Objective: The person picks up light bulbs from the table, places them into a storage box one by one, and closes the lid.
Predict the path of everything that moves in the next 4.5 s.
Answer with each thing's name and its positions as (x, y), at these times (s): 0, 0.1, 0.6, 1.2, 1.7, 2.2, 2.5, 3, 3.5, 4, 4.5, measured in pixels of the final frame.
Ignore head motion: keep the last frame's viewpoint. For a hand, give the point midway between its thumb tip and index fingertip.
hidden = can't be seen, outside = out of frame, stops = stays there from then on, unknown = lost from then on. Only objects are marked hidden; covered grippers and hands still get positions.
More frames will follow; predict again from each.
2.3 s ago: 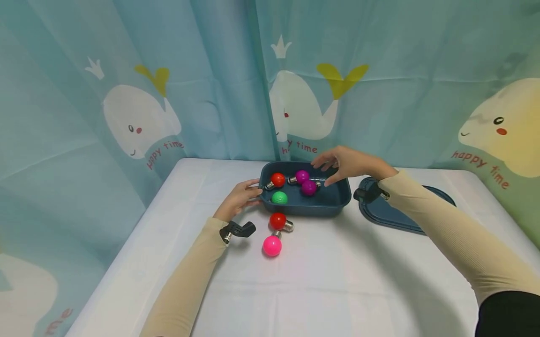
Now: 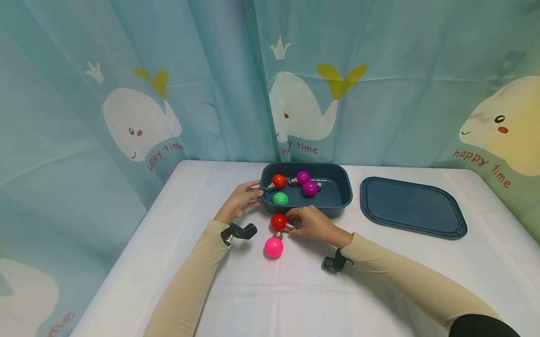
red light bulb: (280, 223) (280, 223) (281, 224) (287, 226) (308, 217) (318, 194) (309, 186) (301, 194) (302, 201) stops
right hand: (287, 227) (287, 227) (289, 228) (297, 226) (319, 215) (327, 189) (315, 181) (304, 188) (305, 196) stops

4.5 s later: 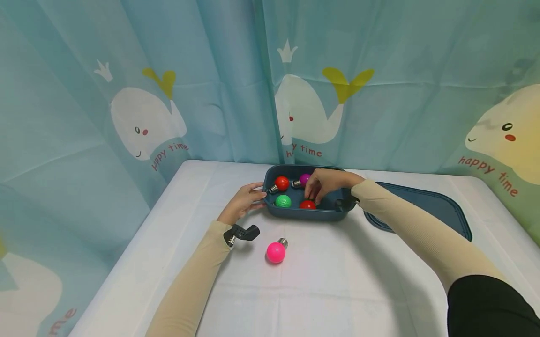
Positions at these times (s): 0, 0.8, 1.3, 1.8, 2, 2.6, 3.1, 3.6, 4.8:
pink light bulb: (277, 252) (277, 252) (277, 252) (277, 252) (277, 252) (276, 251) (278, 251) (292, 242) (336, 196)
right hand: (310, 201) (300, 208) (286, 237) (279, 246) (279, 246) (280, 247) (283, 245) (297, 235) (340, 190)

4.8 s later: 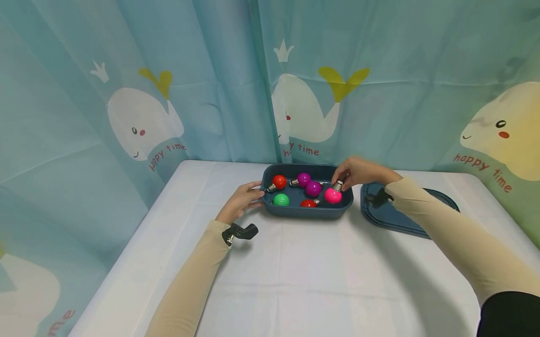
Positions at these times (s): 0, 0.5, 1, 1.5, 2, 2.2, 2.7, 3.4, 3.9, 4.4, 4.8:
dark blue box lid: (410, 210) (410, 210) (410, 210) (410, 210) (410, 210) (410, 210) (410, 210) (410, 210) (416, 212) (443, 199) (437, 166)
left hand: (263, 188) (263, 188) (263, 188) (263, 183) (305, 165) (337, 172) (379, 192) (376, 198) (374, 199) (381, 188) (362, 160)
right hand: (337, 188) (335, 192) (333, 195) (339, 181) (386, 166) (415, 168) (456, 190) (465, 212) (469, 219) unknown

